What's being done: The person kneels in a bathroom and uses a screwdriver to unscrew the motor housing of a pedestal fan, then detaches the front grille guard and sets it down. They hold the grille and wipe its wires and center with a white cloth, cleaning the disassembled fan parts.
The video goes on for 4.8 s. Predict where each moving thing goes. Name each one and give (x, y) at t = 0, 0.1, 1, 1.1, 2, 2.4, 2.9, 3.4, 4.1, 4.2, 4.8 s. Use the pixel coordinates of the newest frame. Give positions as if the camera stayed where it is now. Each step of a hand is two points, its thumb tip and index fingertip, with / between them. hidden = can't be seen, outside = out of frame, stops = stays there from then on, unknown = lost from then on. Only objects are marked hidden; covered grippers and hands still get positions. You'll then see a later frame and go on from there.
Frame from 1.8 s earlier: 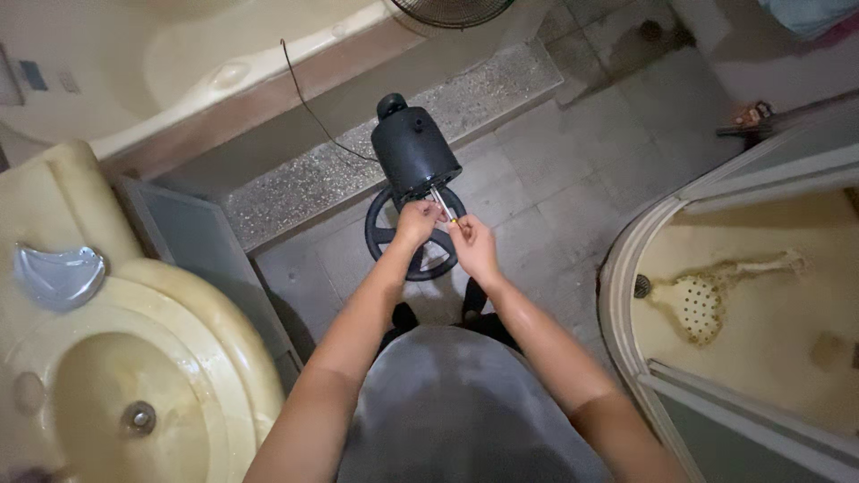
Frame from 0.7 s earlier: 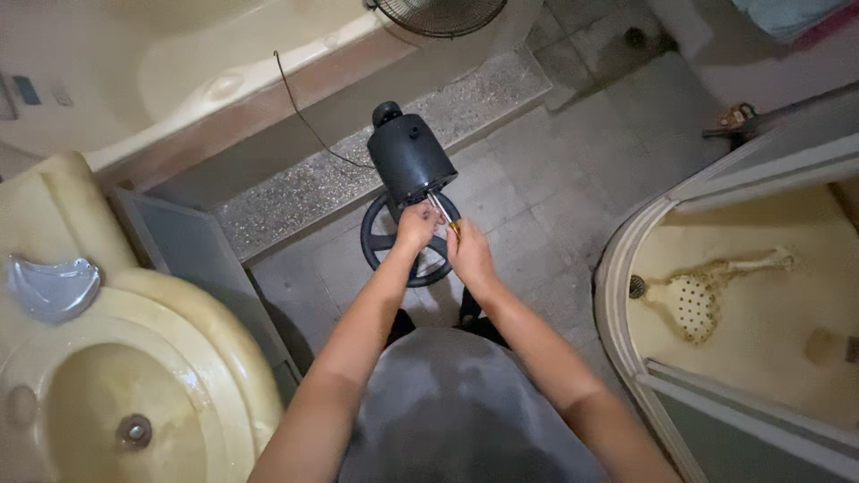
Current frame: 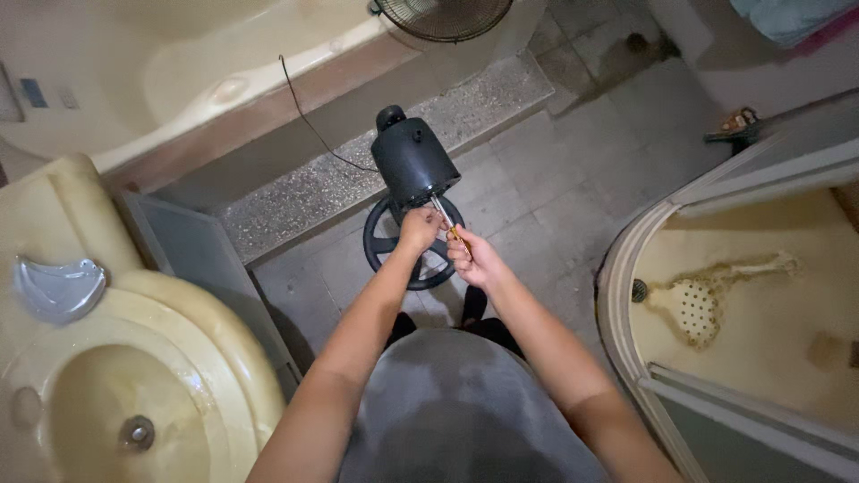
left hand: (448, 205)/(451, 214) (448, 208)/(451, 213) (439, 193)/(448, 200) (441, 194)/(449, 201) (440, 194)/(450, 199) (444, 195)/(449, 205) (443, 194)/(448, 203) (444, 195)/(451, 199) (445, 195)/(453, 204) (443, 195)/(451, 202) (439, 190)/(449, 194)

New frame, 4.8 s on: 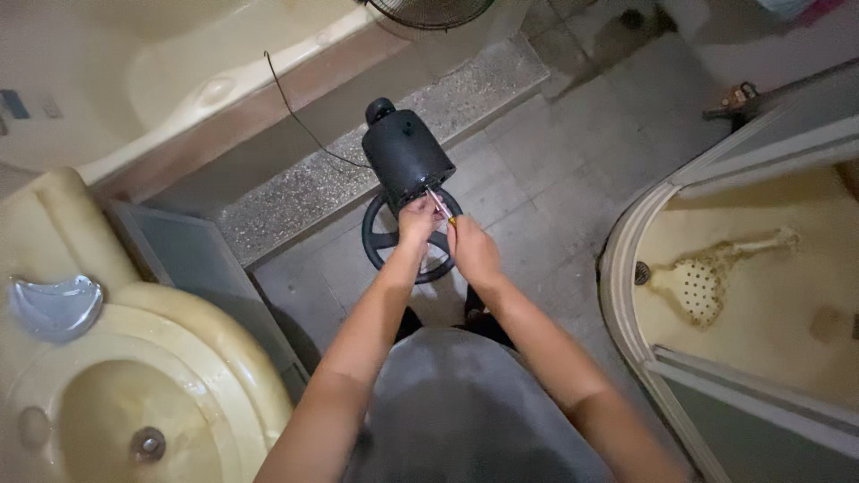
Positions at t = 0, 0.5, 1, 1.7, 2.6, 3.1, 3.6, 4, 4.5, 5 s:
left hand: (436, 184)/(447, 187) (436, 190)/(445, 192) (437, 189)/(448, 193) (437, 187)/(447, 194) (443, 189)/(452, 196) (439, 188)/(450, 194) (441, 189)/(449, 192) (441, 192)/(451, 196) (441, 195)/(449, 201) (442, 197)/(452, 205)
right hand: (448, 226)/(458, 227) (449, 213)/(443, 226) (441, 227)/(456, 222) (445, 221)/(436, 233) (448, 227)/(457, 229) (452, 218)/(444, 230) (445, 225)/(451, 228) (447, 221)/(444, 231) (452, 219)/(448, 233) (445, 220)/(442, 209)

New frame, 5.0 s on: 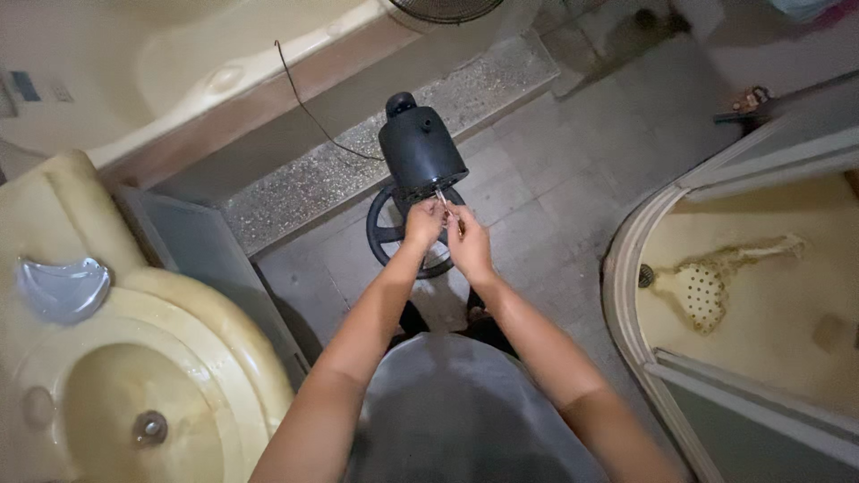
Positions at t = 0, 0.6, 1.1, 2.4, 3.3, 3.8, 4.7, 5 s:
yellow-handled screwdriver: (452, 215) (454, 213) (456, 213) (452, 226) (269, 438) (289, 462) (293, 447) (317, 383)
left hand: (448, 193)/(458, 200) (449, 195)/(455, 203) (452, 197)/(454, 204) (386, 286)/(391, 286) outside outside outside (319, 434)/(304, 437)
right hand: (451, 215)/(448, 204) (452, 210)/(447, 205) (459, 210)/(452, 205) (456, 236)/(449, 224) (282, 439)/(278, 430) (298, 464)/(290, 455) (301, 466)/(305, 451) (318, 403)/(322, 397)

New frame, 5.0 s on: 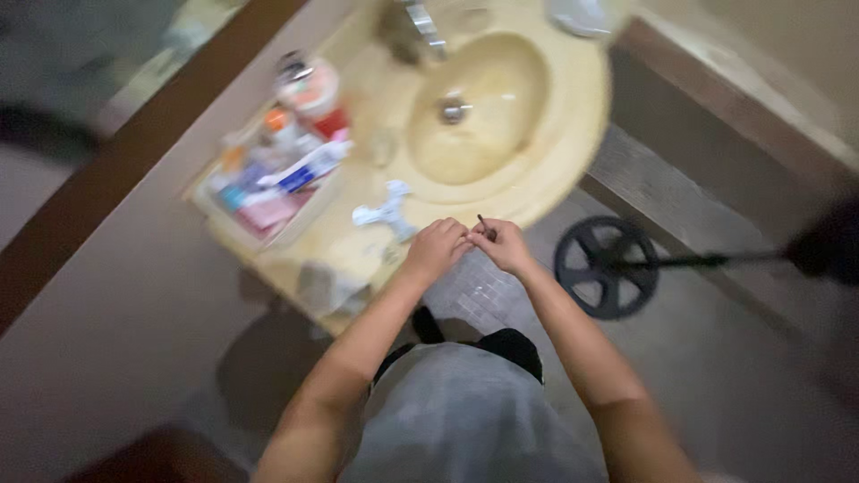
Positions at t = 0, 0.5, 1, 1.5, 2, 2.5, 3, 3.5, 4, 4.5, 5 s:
yellow-handled screwdriver: (487, 229) (599, 283) (668, 307) (677, 306) (678, 290) (679, 306) (663, 302) (667, 298) (673, 295) (674, 296) (680, 295)
left hand: (470, 248)/(465, 236) (584, 278)/(585, 271) (643, 270)/(642, 274) (672, 260)/(675, 267) (678, 256)/(679, 264) (688, 266)/(691, 275) (687, 272)/(688, 279) (703, 270)/(705, 277) (706, 268)/(707, 274) (709, 268)/(709, 275) (712, 271)/(715, 275)
right hand: (471, 237)/(474, 238) (582, 277)/(581, 282) (667, 319)/(662, 311) (662, 311)/(684, 301) (664, 294)/(683, 287) (666, 310)/(682, 303) (653, 305)/(664, 298) (654, 298)/(672, 294) (661, 296)/(680, 291) (662, 294)/(681, 291) (678, 294)/(675, 298)

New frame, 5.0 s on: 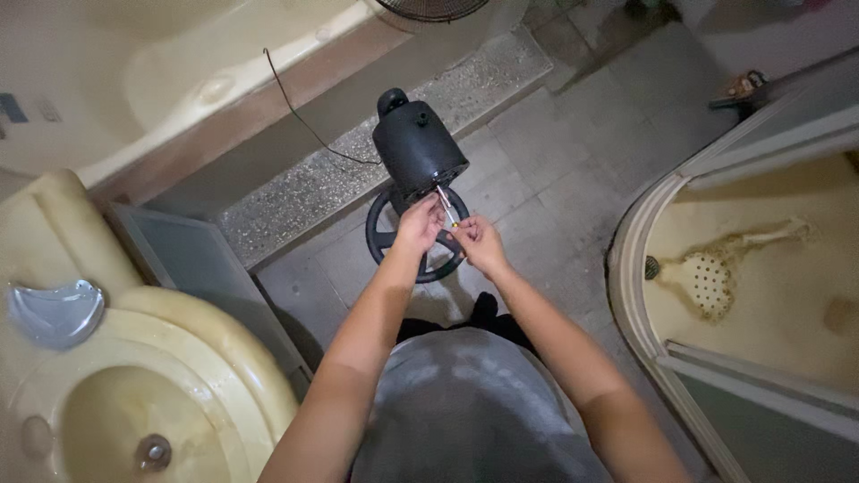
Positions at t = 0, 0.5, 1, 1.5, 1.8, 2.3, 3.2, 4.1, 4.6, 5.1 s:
yellow-handled screwdriver: (454, 223) (454, 223) (453, 220) (452, 219) (455, 219) (455, 216) (456, 216) (454, 210) stops
right hand: (451, 226)/(455, 227) (449, 227)/(454, 226) (449, 223)/(448, 225) (452, 221)/(447, 224) (449, 223)/(451, 223) (461, 211)/(453, 224) (459, 215)/(454, 225) (457, 208)/(455, 218) (449, 210)/(453, 213) (448, 203)/(452, 209)

